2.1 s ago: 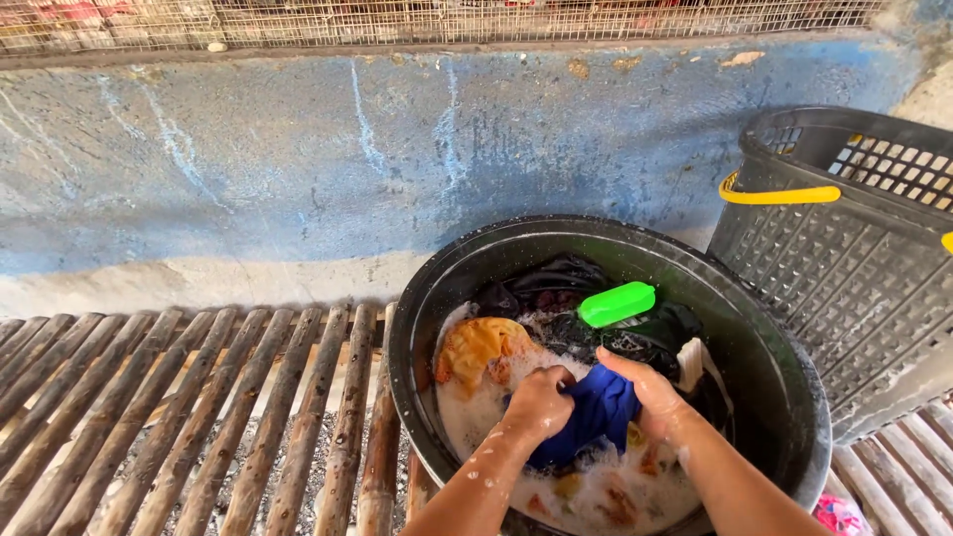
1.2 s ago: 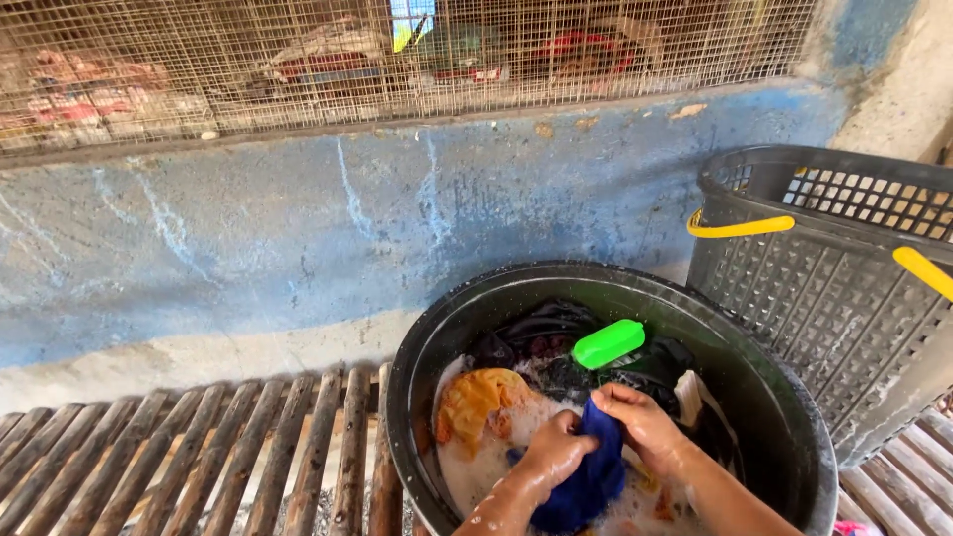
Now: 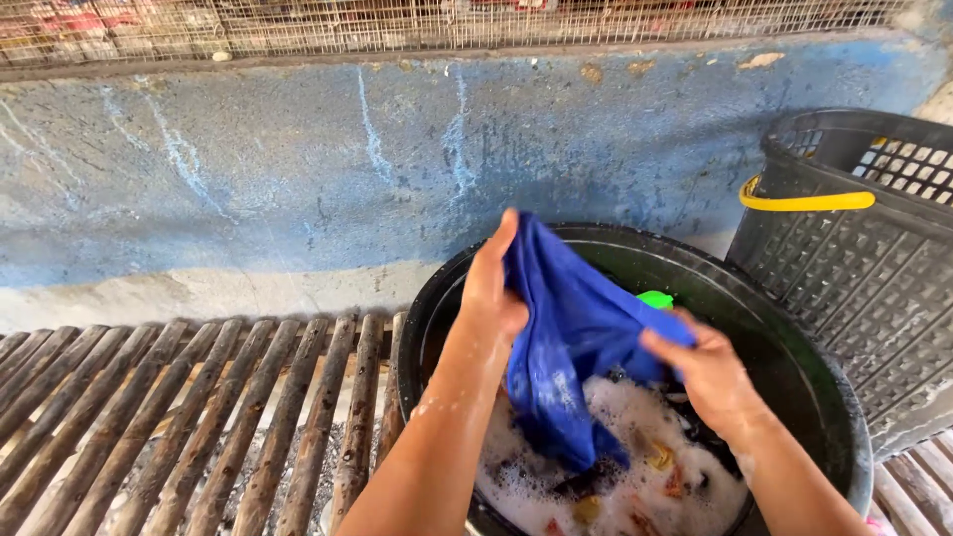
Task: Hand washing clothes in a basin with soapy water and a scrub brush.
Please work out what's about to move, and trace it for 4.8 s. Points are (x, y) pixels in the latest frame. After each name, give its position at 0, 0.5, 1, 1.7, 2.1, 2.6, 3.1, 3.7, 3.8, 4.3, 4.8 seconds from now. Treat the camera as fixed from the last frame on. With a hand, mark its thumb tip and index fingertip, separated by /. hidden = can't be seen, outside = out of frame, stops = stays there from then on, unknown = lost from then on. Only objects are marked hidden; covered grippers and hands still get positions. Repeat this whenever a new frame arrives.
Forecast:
blue garment: (573, 331) (620, 429) (618, 414) (578, 430) (582, 402) (611, 351) (597, 398) (622, 396) (614, 401) (575, 370) (601, 437)
left hand: (522, 220)/(552, 233) (577, 371)/(592, 374) (614, 337)/(612, 343) (559, 315)/(574, 326) (613, 356)/(573, 330) (564, 289)/(589, 289) (562, 308)/(593, 327) (567, 351)/(604, 360) (563, 346)/(586, 356) (555, 307)/(555, 303) (570, 355)/(581, 358)
right hand: (631, 344)/(628, 327) (596, 355)/(601, 366) (635, 342)/(638, 344) (543, 326)/(556, 341) (598, 287)/(597, 295) (615, 304)/(606, 284) (620, 352)/(624, 364) (651, 346)/(632, 330) (664, 350)/(651, 340) (591, 403)/(600, 366) (577, 350)/(588, 354)

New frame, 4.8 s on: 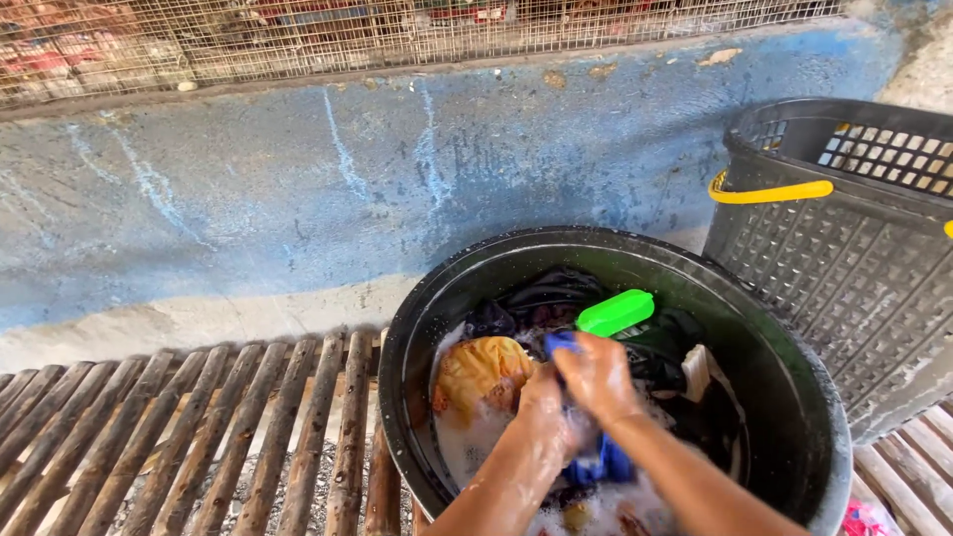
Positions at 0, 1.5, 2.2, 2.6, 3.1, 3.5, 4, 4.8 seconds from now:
blue garment: (593, 439) (575, 451) (555, 408) (588, 426) (620, 375) (559, 377) (596, 419) (591, 411)
left hand: (559, 358)/(570, 360) (553, 355)/(564, 370) (504, 347)/(519, 353) (581, 359)/(590, 374) (603, 439)/(595, 416) (513, 289)/(537, 307) (597, 367)/(605, 389) (517, 353)/(535, 365)
right hand: (563, 353)/(575, 356) (543, 372)/(548, 379) (559, 395)/(557, 377) (573, 367)/(583, 365) (648, 261)/(627, 285) (600, 368)/(597, 347) (577, 328)/(586, 327) (518, 360)/(533, 358)

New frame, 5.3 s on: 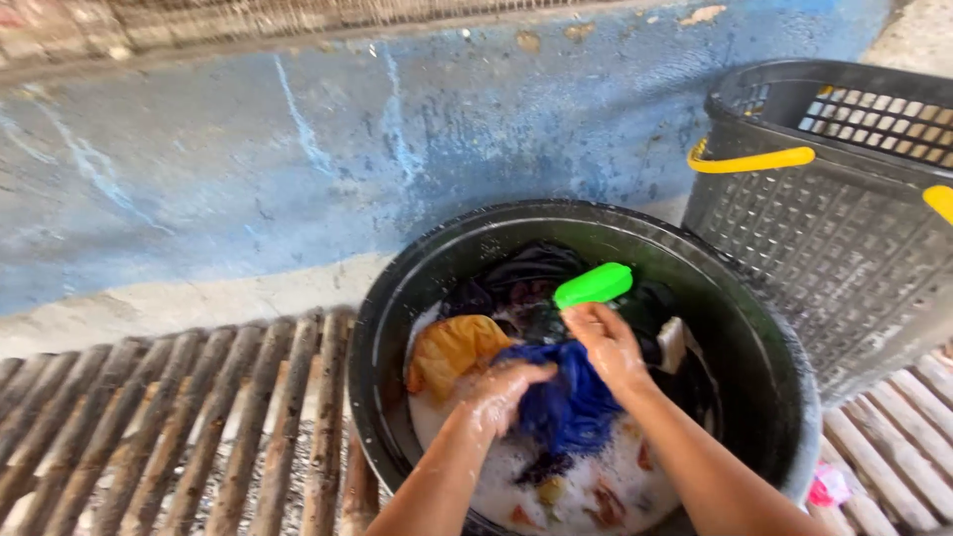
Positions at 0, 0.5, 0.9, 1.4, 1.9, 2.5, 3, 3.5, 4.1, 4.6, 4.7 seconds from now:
blue garment: (566, 396) (514, 393) (576, 415) (578, 379) (575, 371) (571, 359) (597, 403) (583, 418) stops
left hand: (554, 363)/(559, 365) (528, 337)/(550, 348) (565, 346)/(582, 362) (551, 289)/(569, 305) (516, 314)/(527, 329) (487, 326)/(492, 328) (561, 318)/(561, 347) (523, 362)/(524, 366) stops
right hand: (570, 324)/(569, 324) (493, 349)/(491, 344) (549, 346)/(558, 358) (581, 327)/(577, 314) (623, 313)/(606, 312) (608, 340)/(589, 303) (610, 353)/(621, 359) (584, 382)/(587, 374) (583, 408)/(589, 392) stops

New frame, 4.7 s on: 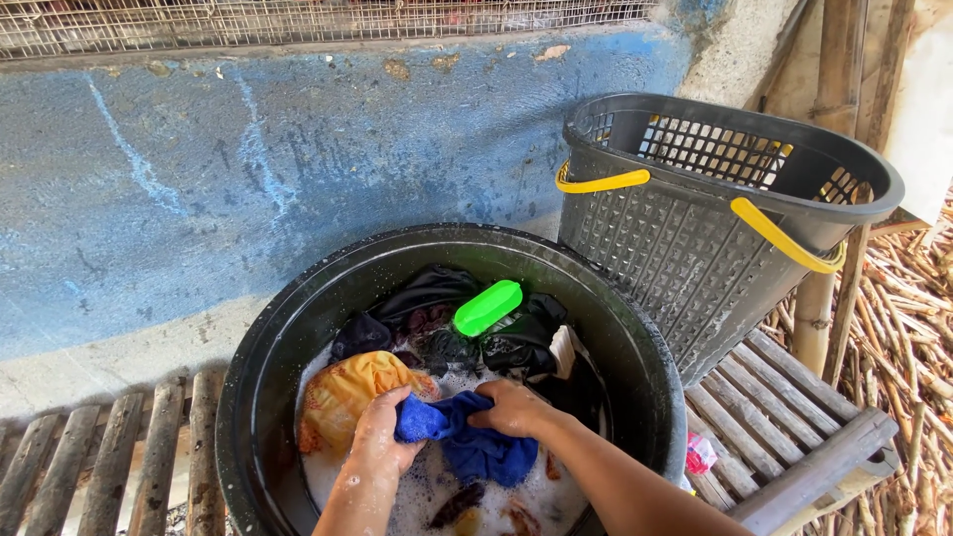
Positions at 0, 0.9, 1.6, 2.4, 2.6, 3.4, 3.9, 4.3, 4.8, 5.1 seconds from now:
blue garment: (471, 435) (470, 436) (470, 439) (471, 436) (470, 436) (452, 415) (460, 394) (459, 430) (406, 369) (443, 396)
left hand: (405, 385)/(411, 388) (407, 384)/(414, 387) (409, 384)/(415, 387) (407, 383)/(414, 386) (407, 382)/(414, 387) (392, 364)/(398, 363) (437, 362)/(449, 366) (446, 356)/(460, 370) (346, 259)/(360, 268) (422, 291)/(439, 310)
right hand: (470, 422)/(474, 402) (462, 427)/(456, 403) (467, 447)/(458, 406) (466, 446)/(457, 406) (466, 445)/(457, 406) (459, 444)/(458, 400) (403, 385)/(400, 382) (434, 386)/(448, 393) (472, 380)/(467, 368) (399, 326)/(407, 340)

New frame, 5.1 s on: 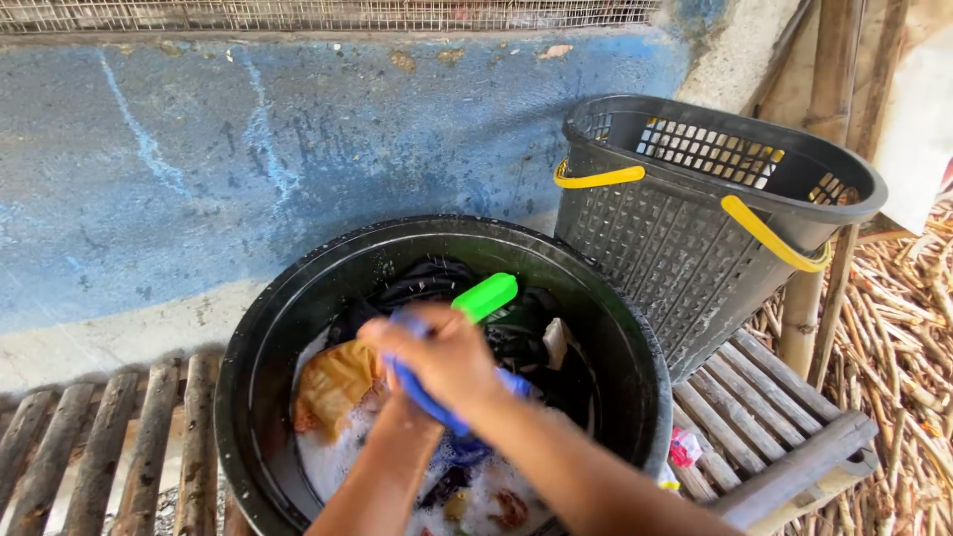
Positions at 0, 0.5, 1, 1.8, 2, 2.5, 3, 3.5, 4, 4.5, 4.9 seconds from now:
blue garment: (439, 399) (445, 435) (475, 402) (450, 423) (449, 428) (473, 430) (462, 431) (469, 435) (461, 431) (408, 366) (435, 431)
left hand: (418, 293)/(435, 313) (432, 367)/(437, 375) (479, 441)/(463, 422) (358, 376)/(372, 380) (376, 376)/(388, 376) (472, 427)/(468, 426) (431, 377)/(432, 385) (460, 411)/(455, 409) (456, 414)/(455, 402) (381, 295)/(387, 297) (434, 337)/(449, 350)
right hand: (396, 329)/(404, 342) (448, 374)/(450, 379) (495, 314)/(476, 314) (455, 417)/(463, 406) (452, 412)/(453, 404) (453, 380)/(437, 364) (453, 401)/(453, 392) (457, 413)/(451, 398) (443, 381)/(434, 374) (440, 422)/(435, 397) (413, 373)/(408, 364)

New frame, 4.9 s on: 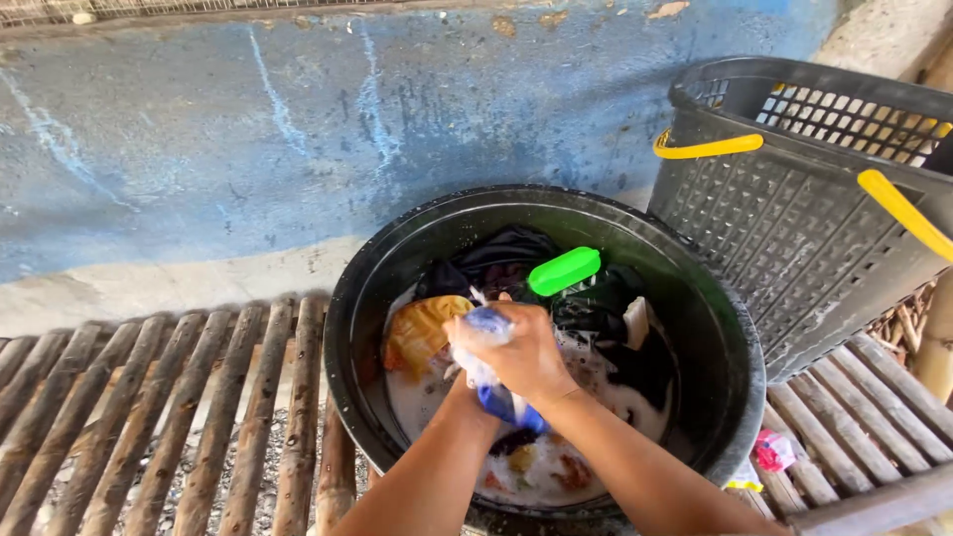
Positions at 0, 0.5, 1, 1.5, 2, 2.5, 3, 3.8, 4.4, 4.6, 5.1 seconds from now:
blue garment: (499, 381) (539, 396) (489, 381) (541, 398) (472, 356) (525, 378) (510, 331) (510, 389) stops
left hand: (508, 295)/(522, 309) (562, 337)/(540, 341) (473, 274)/(501, 292) (532, 344)/(531, 350) (518, 297)/(528, 307) (519, 302)/(545, 329) (445, 256)/(475, 280) (464, 312)/(484, 329) (458, 319)/(473, 328) (460, 318)/(472, 328) (477, 327)/(476, 338)
right hand: (483, 323)/(480, 314) (537, 398)/(537, 340) (435, 326)/(436, 317) (556, 309)/(557, 314) (462, 331)/(464, 315) (559, 278)/(566, 278) (501, 306)/(497, 265) (514, 342)/(522, 337) (514, 348)/(521, 354) stops

